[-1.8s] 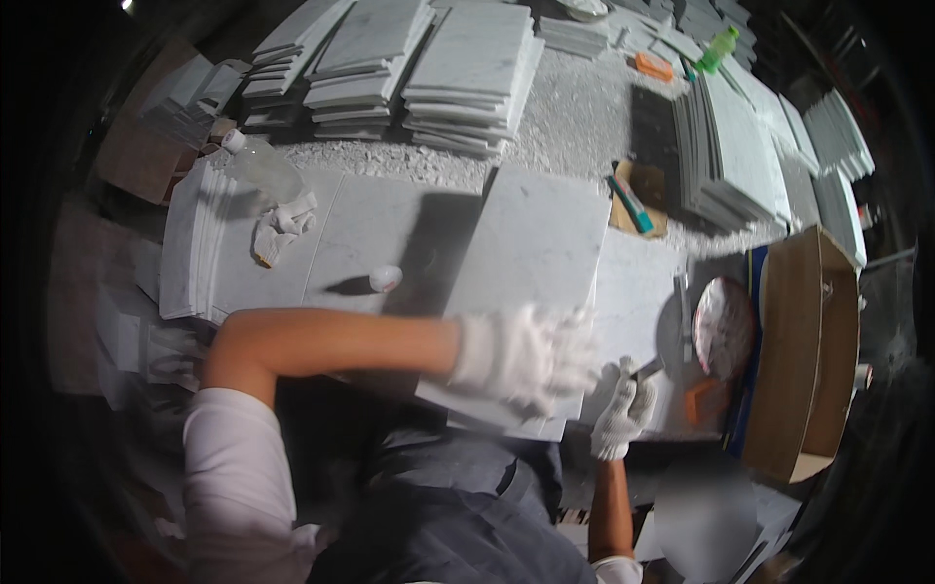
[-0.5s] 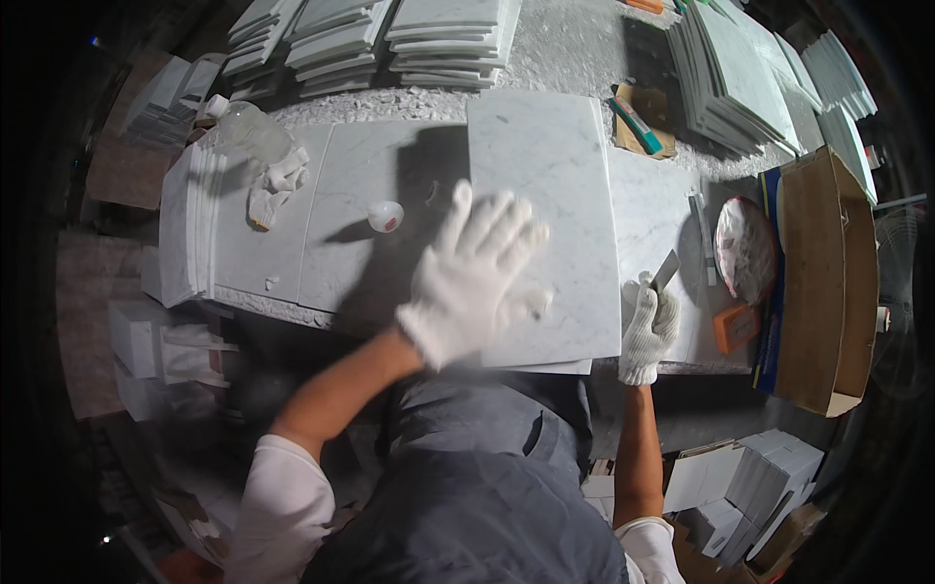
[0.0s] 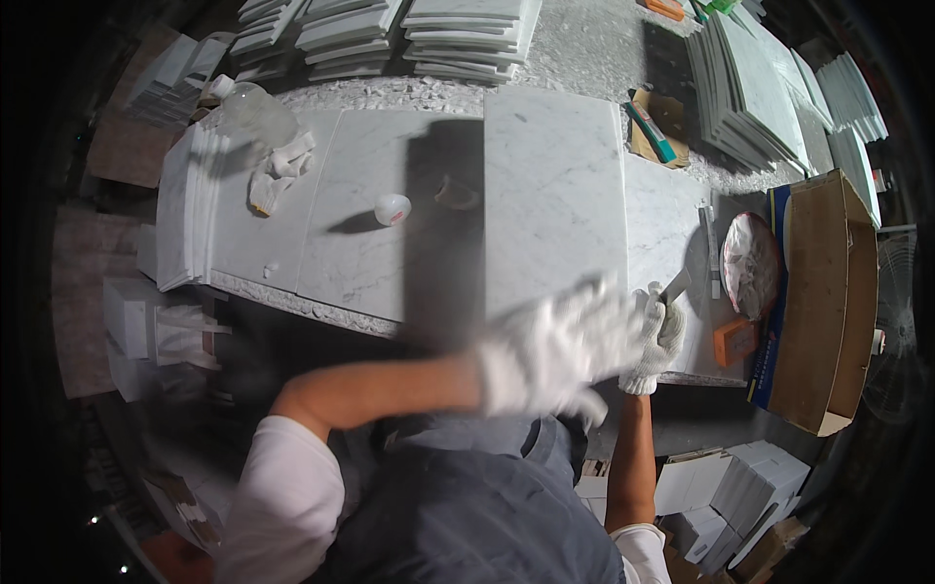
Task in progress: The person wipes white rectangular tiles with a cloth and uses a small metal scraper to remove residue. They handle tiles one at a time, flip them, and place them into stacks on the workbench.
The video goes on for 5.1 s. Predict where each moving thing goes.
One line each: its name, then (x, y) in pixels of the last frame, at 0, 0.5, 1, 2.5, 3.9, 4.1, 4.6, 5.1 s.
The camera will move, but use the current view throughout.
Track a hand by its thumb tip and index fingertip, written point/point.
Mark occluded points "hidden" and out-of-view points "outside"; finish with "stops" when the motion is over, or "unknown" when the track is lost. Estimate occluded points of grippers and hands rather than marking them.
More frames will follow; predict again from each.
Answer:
small metal scraper: (673, 289) (691, 327) (681, 315) (739, 310) (741, 306) (707, 289) (592, 207) (633, 204)
left hand: (596, 405)/(634, 336) (500, 334)/(508, 304) (543, 434)/(549, 396) (540, 372)/(556, 356) (516, 361)/(525, 338) (517, 360)/(526, 340) (524, 362)/(535, 341) (526, 369)/(519, 351)
right hand: (655, 300)/(655, 290) (684, 333)/(681, 322) (665, 325)/(663, 314) (732, 329)/(745, 318) (746, 318)/(748, 307) (718, 311)/(719, 296) (612, 231)/(615, 213) (639, 239)/(640, 210)

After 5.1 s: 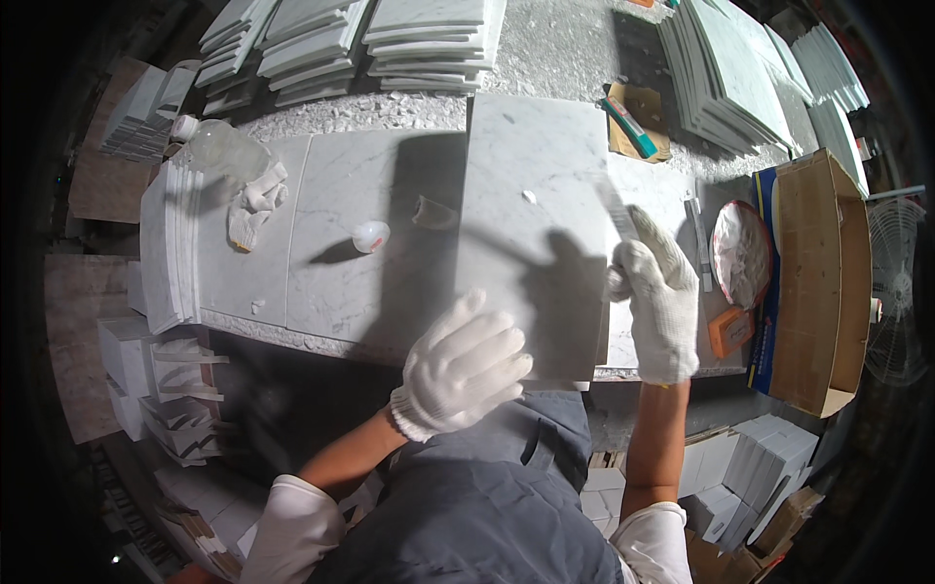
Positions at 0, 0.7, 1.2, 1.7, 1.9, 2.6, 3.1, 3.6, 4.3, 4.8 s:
small metal scraper: (617, 209) (544, 205) (533, 180) (592, 232) (501, 280) (498, 290) stops
small plastic glue bottle: (370, 237) (370, 237) (369, 236) (402, 217) (461, 191) (487, 183) (480, 180) (482, 181) (484, 182) (490, 183)
left hand: (521, 386)/(512, 370) (390, 268)/(345, 246) (388, 247)/(352, 231) (412, 229)/(398, 200) (456, 209)/(452, 160) (446, 190)/(471, 154) (441, 197)/(468, 155) (440, 198)/(471, 153) (444, 194)/(475, 156) (453, 186)/(482, 157)
right hand: (625, 246)/(624, 214) (575, 217)/(563, 193) (571, 197)/(554, 180) (600, 272)/(602, 230) (529, 317)/(531, 278) (546, 333)/(532, 288) (544, 332)/(533, 287) (527, 324)/(531, 289) stops

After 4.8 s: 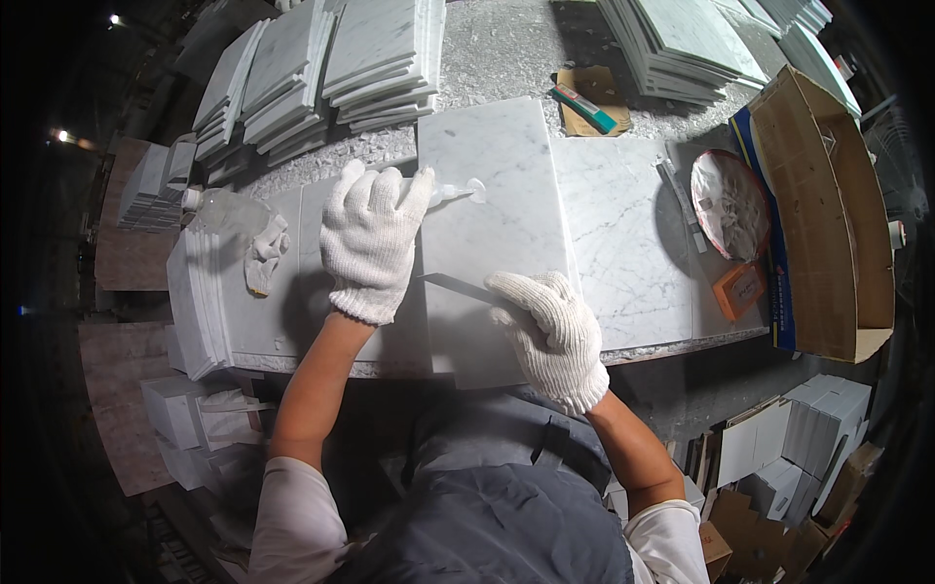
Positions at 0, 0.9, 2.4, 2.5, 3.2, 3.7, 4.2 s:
small metal scraper: (462, 286) (461, 287) (527, 304) (527, 304) (506, 349) (757, 253) (735, 247)
small plastic glue bottle: (434, 194) (436, 192) (346, 262) stops
left hand: (410, 205)/(426, 173) (408, 206)/(429, 172) (358, 277)/(329, 259) (357, 281)/(324, 261) (488, 269)/(452, 221) (475, 274)/(441, 222) (465, 272)/(434, 226)
right hand: (495, 318)/(490, 281) (497, 318)/(492, 281) (529, 317)/(529, 297) (532, 318)/(533, 298) (517, 350)/(518, 336) (744, 286)/(752, 267) (734, 259)/(735, 250)

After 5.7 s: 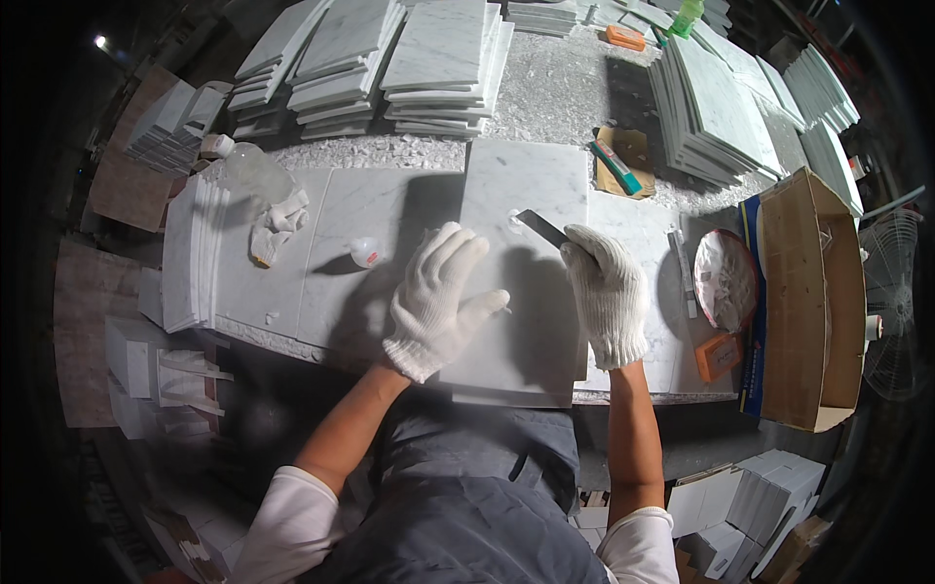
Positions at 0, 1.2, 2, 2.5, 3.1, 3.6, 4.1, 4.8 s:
small metal scraper: (544, 229) (697, 306) (529, 204) (516, 200) (506, 199) (498, 218) (496, 208) (659, 321)
left hand: (502, 294)/(482, 237) (521, 229)/(491, 163) (514, 345)/(502, 290) (518, 348)/(505, 295) (517, 348)/(505, 294) (515, 346)/(504, 294) (514, 343)/(502, 291) (488, 178)/(466, 132)
right hand: (571, 244)/(578, 223) (672, 323)/(662, 300) (555, 231)/(544, 203) (557, 223)/(535, 198) (552, 224)/(527, 196) (549, 242)/(517, 217) (550, 225)/(518, 197) (655, 351)/(652, 328)

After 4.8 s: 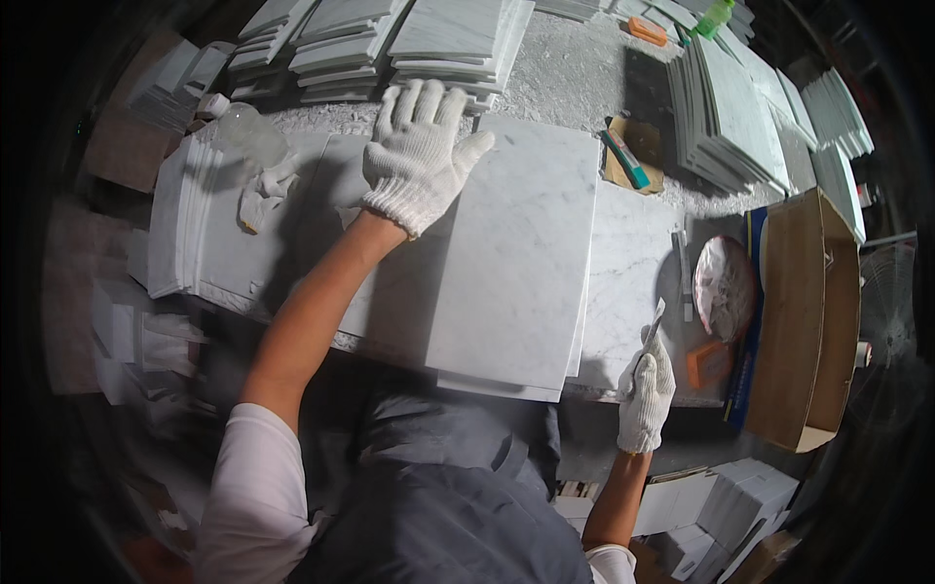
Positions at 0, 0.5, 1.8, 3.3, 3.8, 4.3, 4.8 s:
small metal scraper: (654, 321) (630, 308) (627, 309) (622, 308) (620, 309) (620, 304) (633, 309)
small white cloth: hidden hidden hidden (487, 180) (513, 181) (510, 226) hidden
left hand: (493, 156)/(474, 106) (523, 110)/(523, 81) (442, 233)/(442, 203) (468, 215)/(478, 193) (503, 199)/(512, 204) (489, 238)/(496, 235) (436, 221)/(423, 218)
right hand: (649, 352)/(647, 328) (625, 336)/(625, 319) (622, 335)/(624, 321) (618, 336)/(620, 320) (615, 337)/(620, 319) (615, 333)/(619, 315) (623, 333)/(616, 323)

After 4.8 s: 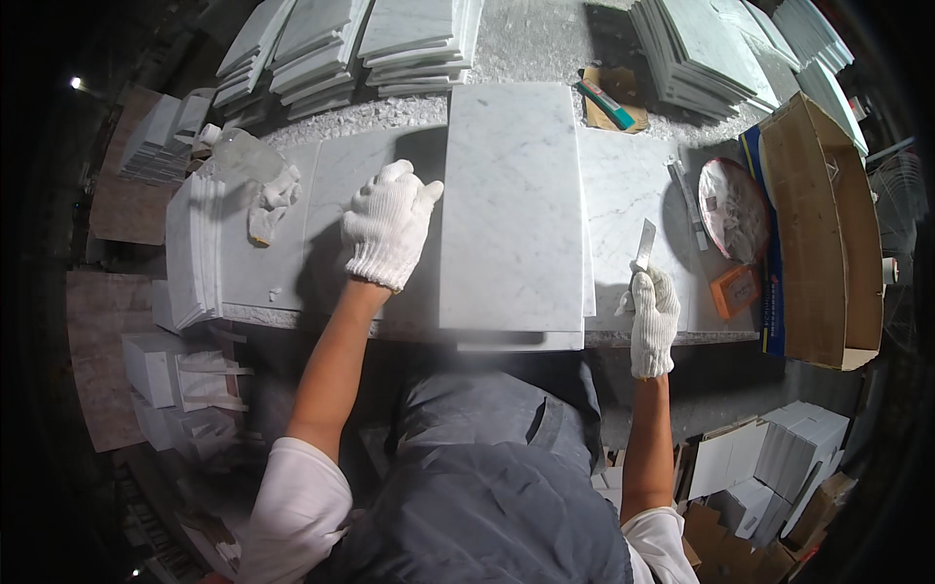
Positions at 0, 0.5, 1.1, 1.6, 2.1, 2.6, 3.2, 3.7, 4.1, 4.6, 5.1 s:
white marble tile: (513, 201) (513, 201) (513, 201) (507, 205) (502, 207) (495, 190) (203, 69) (191, 100) (247, 42) (275, 35) outside
small metal scraper: (644, 247) (656, 255) (621, 268) (583, 269) (557, 269) (600, 200) (543, 130) (546, 140) (555, 151) (533, 145) (504, 113)
left hand: (431, 195)/(420, 196) (558, 212)/(557, 147) (461, 285)/(439, 250) (468, 236)/(438, 227) (467, 246)/(433, 239) (451, 246)/(437, 258) (164, 124)/(178, 126) (172, 126)/(179, 130) (225, 58)/(228, 66) (240, 49)/(245, 56) (156, 38)/(166, 44)
right hand: (640, 273)/(631, 265) (647, 282)/(639, 271) (621, 293)/(610, 275) (581, 295)/(578, 288) (578, 291)/(575, 276) (607, 219)/(596, 207) (546, 149)/(551, 152) (551, 159)/(557, 153) (556, 166)/(566, 161) (523, 164)/(539, 151) (509, 141)/(520, 137)

